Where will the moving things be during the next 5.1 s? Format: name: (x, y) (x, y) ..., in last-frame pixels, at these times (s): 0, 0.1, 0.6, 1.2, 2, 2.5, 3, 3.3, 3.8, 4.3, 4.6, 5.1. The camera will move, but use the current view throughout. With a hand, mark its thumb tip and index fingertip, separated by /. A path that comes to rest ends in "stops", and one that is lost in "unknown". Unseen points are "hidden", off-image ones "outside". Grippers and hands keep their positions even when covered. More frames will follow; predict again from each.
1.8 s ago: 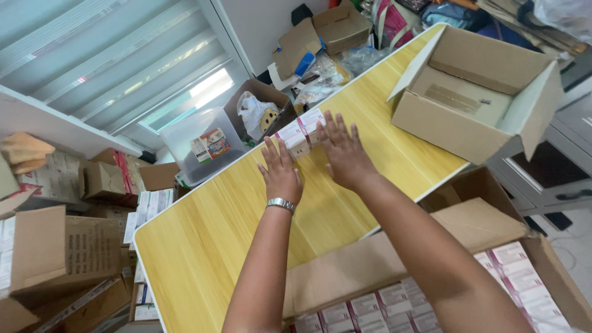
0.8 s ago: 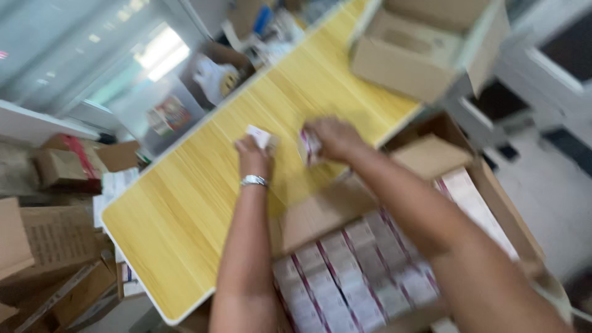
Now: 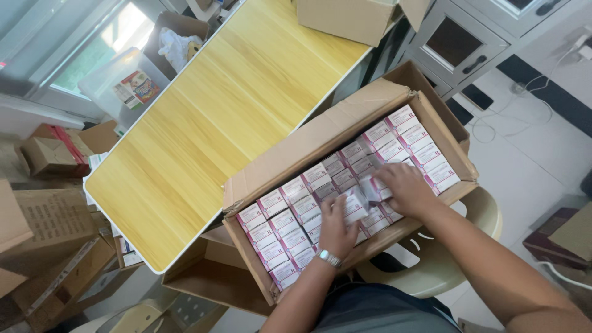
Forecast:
small pink and white box: (352, 205) (366, 205) (362, 250) stops
small pink and white box: (376, 188) (381, 192) (384, 235) stops
small pink and white box: (316, 177) (316, 177) (331, 186) (339, 210) (350, 228) (348, 233) stops
small pink and white box: (295, 190) (295, 190) (295, 190) (295, 190) (295, 190) (308, 207) (336, 199) (355, 185) (340, 206) (332, 212) stops
small pink and white box: (379, 135) (379, 135) (379, 135) (379, 135) (379, 135) (379, 135) (400, 156) (391, 158) (362, 194) (354, 198) stops
small pink and white box: (402, 118) (402, 118) (402, 118) (402, 118) (402, 118) (402, 118) (402, 118) (402, 118) (402, 118) (402, 118) (429, 131) (428, 132)
left hand: (359, 219)/(345, 192) (370, 218)/(356, 189) (332, 198)/(335, 171) (343, 225)/(345, 201) (367, 251)/(350, 219) (322, 210)/(303, 188) (349, 211)/(344, 189) (364, 213)/(366, 191) (359, 217)/(339, 192) (325, 206)/(311, 186) (294, 212)/(288, 196) (372, 214)/(374, 190)
right hand: (392, 198)/(375, 174) (388, 204)/(372, 183) (367, 232)/(357, 207) (363, 229)/(360, 202) (360, 225)/(357, 203) (380, 169)/(390, 140) (376, 168)/(391, 145) (368, 162)/(380, 144) (351, 205)/(353, 182) (393, 176)/(391, 158) (400, 149)/(410, 126) (398, 138)/(408, 123)

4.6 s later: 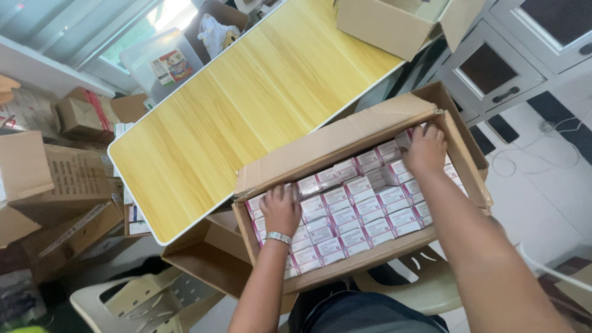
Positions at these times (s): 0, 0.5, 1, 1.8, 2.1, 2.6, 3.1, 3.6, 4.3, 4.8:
large cardboard carton of small boxes: (361, 196) (361, 196) (361, 196) (361, 196) (361, 196) (378, 231) (417, 239) (440, 244) (449, 243) (444, 232)
small pink and white box: (419, 135) (413, 140) (382, 156) (383, 173) (380, 180) (375, 190) (375, 190) (375, 190) hidden hidden
left hand: (294, 203)/(289, 187) (369, 213)/(374, 190) (367, 210)/(369, 186) (372, 217)/(363, 188) (366, 217)/(361, 190) (285, 248)/(258, 221) (294, 253)/(315, 251) (279, 287)/(280, 277) (348, 325)/(362, 274) (333, 273)/(305, 253)
right hand: (406, 153)/(419, 131) (404, 142)/(415, 128) (384, 162)/(386, 146) (367, 178)/(385, 149) (366, 178)/(385, 151) (437, 202)/(461, 182) (460, 216)/(501, 207) (487, 232)/(458, 225) (465, 245)/(471, 240) (448, 188)/(476, 165)

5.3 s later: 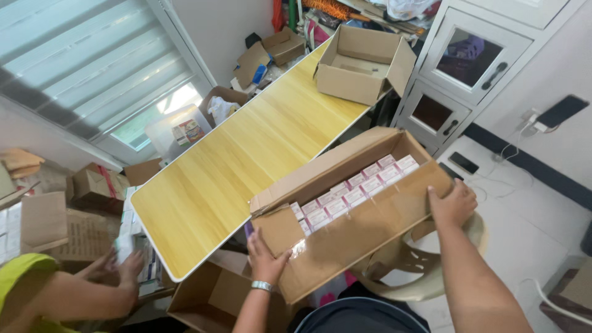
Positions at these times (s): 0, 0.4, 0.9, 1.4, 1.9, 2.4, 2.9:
large cardboard carton of small boxes: (350, 211) (351, 227) (340, 230) (352, 226) (335, 208) (342, 205) (339, 208)
left hand: (291, 251)/(255, 229) (254, 213)/(216, 221) (246, 232)/(238, 230) (250, 242)/(254, 233) (256, 237)/(244, 232) (280, 264)/(276, 259) (280, 267)/(272, 260)
right hand: (430, 190)/(456, 182) (424, 203)/(442, 193) (430, 196)/(463, 183) (462, 181)/(450, 180) (399, 194)/(401, 171) (402, 189)/(424, 162) (401, 190)/(441, 158)

